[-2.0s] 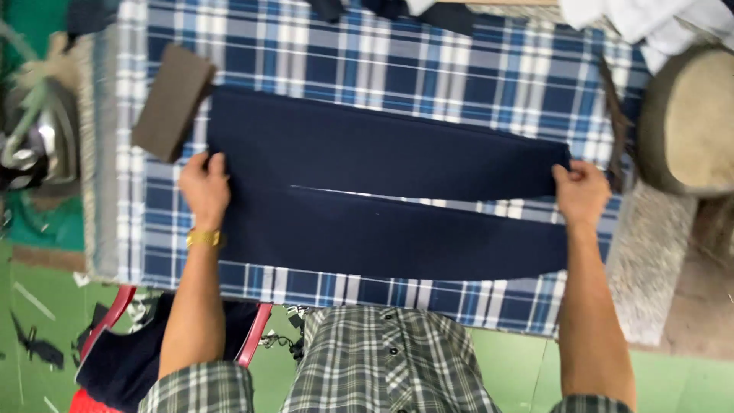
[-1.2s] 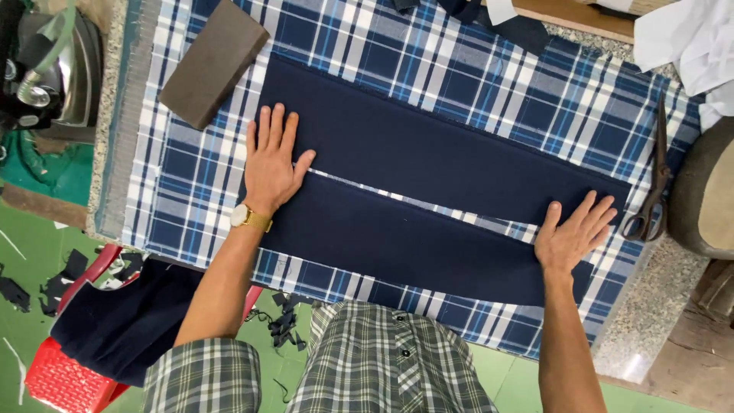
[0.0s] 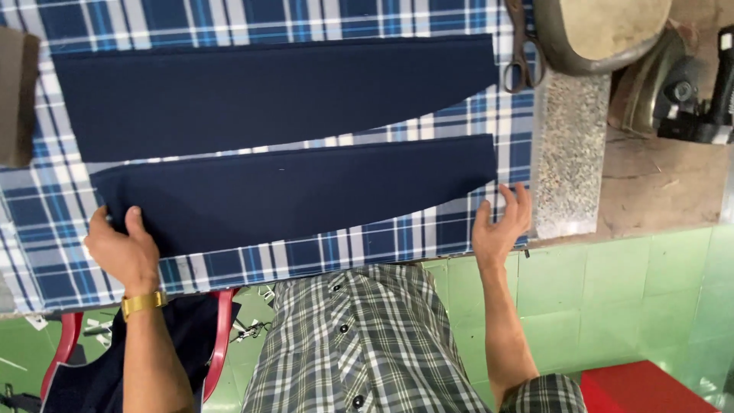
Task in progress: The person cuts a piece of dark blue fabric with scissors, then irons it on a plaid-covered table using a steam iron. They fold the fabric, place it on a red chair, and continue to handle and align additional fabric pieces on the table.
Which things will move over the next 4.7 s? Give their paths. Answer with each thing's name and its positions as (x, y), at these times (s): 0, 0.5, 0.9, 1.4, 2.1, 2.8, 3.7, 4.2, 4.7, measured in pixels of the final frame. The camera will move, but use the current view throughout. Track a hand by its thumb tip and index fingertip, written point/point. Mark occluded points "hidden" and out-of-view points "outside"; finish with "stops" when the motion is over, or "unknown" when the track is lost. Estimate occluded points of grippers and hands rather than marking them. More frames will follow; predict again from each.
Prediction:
navy tapered fabric panel: (292, 193) (289, 191) (289, 191) (309, 188) (307, 187) (308, 190) (283, 195) (286, 198) (267, 181)
left hand: (131, 208)/(103, 207) (128, 216)/(122, 227) (131, 223)/(128, 229) (296, 212)/(285, 201) (351, 225)/(348, 226) (350, 227)/(346, 235) (188, 193)/(163, 177) (183, 199)/(171, 191) (124, 262)/(130, 244)
right hand: (488, 203)/(500, 188) (474, 187)/(473, 176) (467, 183)/(475, 167) (464, 181)/(473, 168) (464, 183)/(473, 171) (469, 183)/(476, 170) (457, 170)/(461, 155) (446, 177)/(441, 159) (502, 196)/(479, 172)

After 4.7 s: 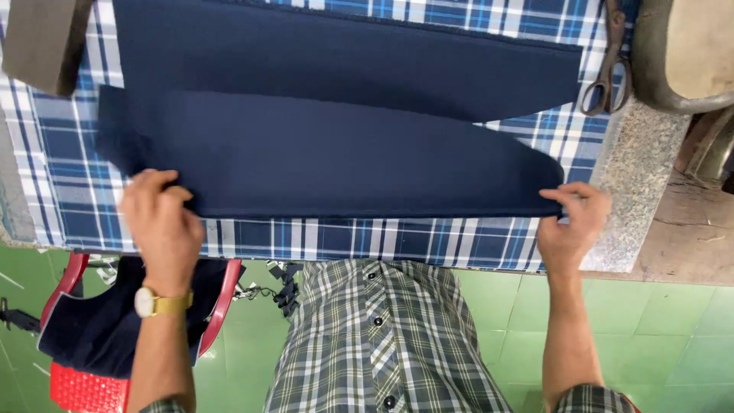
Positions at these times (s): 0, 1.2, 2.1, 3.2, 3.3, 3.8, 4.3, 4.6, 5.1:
navy tapered fabric panel: (338, 161) (340, 179) (344, 179) (359, 204) (352, 203) (349, 179) (361, 198) (362, 198) (361, 204)
left hand: (171, 214)/(181, 198) (162, 225)/(164, 209) (168, 221)/(173, 204) (97, 205)/(96, 193) (66, 196)/(65, 183) (154, 136)/(134, 130) (154, 168)/(147, 178) (152, 166)/(140, 173) (151, 108)/(148, 97)
right hand: (563, 219)/(545, 189) (540, 216)/(532, 204) (544, 222)/(540, 204) (603, 226)/(600, 216) (613, 220)/(613, 212) (543, 179)/(558, 168) (560, 194)/(585, 181) (559, 193)/(582, 182) (530, 127)/(535, 105)

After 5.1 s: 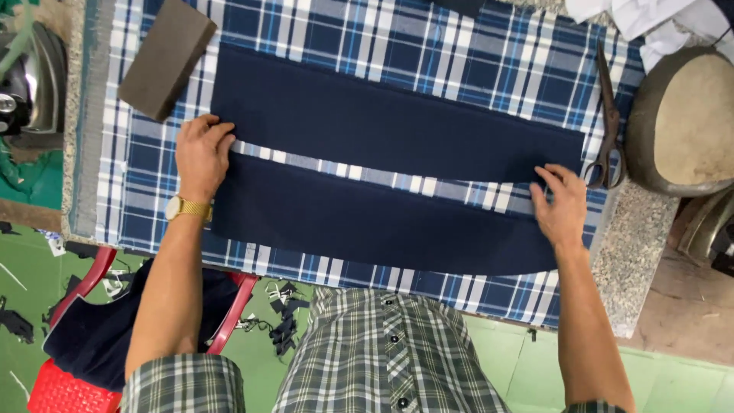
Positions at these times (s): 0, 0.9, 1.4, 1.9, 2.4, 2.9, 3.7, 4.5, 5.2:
navy tapered fabric panel: (396, 128) (401, 155) (402, 135) (398, 136) (395, 142) (396, 146) (416, 153) stops
left hand: (231, 134)/(231, 126) (184, 69)/(192, 63) (237, 102)/(211, 96) (219, 115)/(217, 122) (228, 122)/(223, 125) (225, 115)/(212, 106) (294, 128)/(277, 97) (289, 110)/(274, 98) outside
right hand: (533, 185)/(537, 168) (606, 171)/(603, 164) (573, 175)/(590, 168) (566, 191)/(590, 178) (569, 195)/(589, 185) (568, 196)/(595, 182) (555, 190)/(587, 175) (521, 135)/(541, 121) (522, 137)/(539, 122)

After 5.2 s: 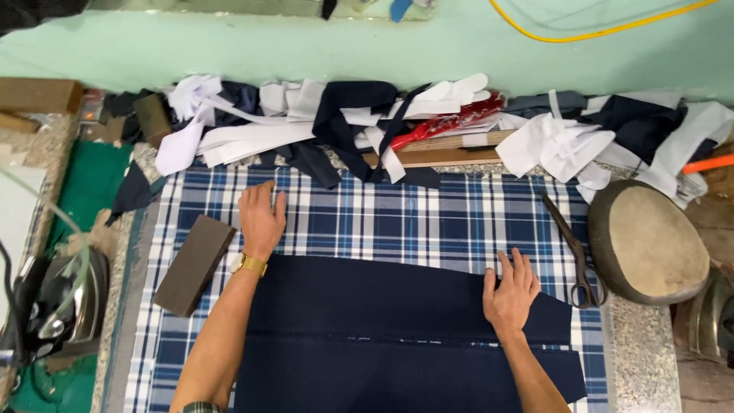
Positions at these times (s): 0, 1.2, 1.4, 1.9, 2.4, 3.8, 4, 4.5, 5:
white strips tied with navy cloth: (350, 118) (350, 118) (350, 118) (350, 118) (350, 118) (364, 125) (376, 109) (513, 202) (482, 350)
bunch of navy and white fabric scraps: (342, 109) (361, 105) (366, 101) (403, 115) (420, 126) (236, 106) stops
left hand: (282, 192)/(275, 184) (366, 125)/(360, 112) (367, 112)/(367, 108) (420, 130)/(420, 124) (419, 144)/(435, 140) (340, 134)/(342, 118) (356, 120)/(358, 102) (476, 231)/(471, 202) (466, 384)/(449, 342)
right hand: (489, 268)/(500, 253) (490, 268)/(501, 253) (489, 268)/(501, 253) (490, 269)/(502, 253) (489, 269)/(502, 253) (489, 267)/(501, 251) (489, 267)/(501, 252) (488, 272)/(504, 256) (478, 349)/(476, 310)

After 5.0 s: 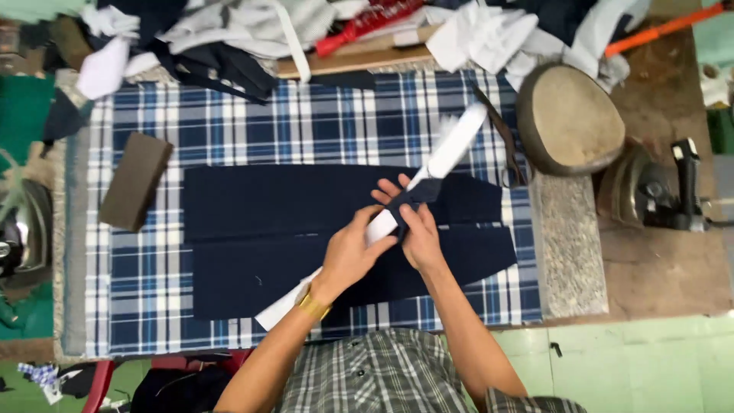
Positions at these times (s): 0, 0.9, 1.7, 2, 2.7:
white strips tied with navy cloth: (404, 206) (420, 218) stops
left hand: (393, 239)/(378, 209) (383, 271)/(369, 245) (379, 278)/(365, 254) (376, 272)/(364, 253) (379, 284)/(372, 259)
right hand: (402, 208)/(401, 178) (425, 214)/(420, 181) (419, 218)/(411, 184) (423, 213)/(415, 181) (414, 210)/(406, 180)

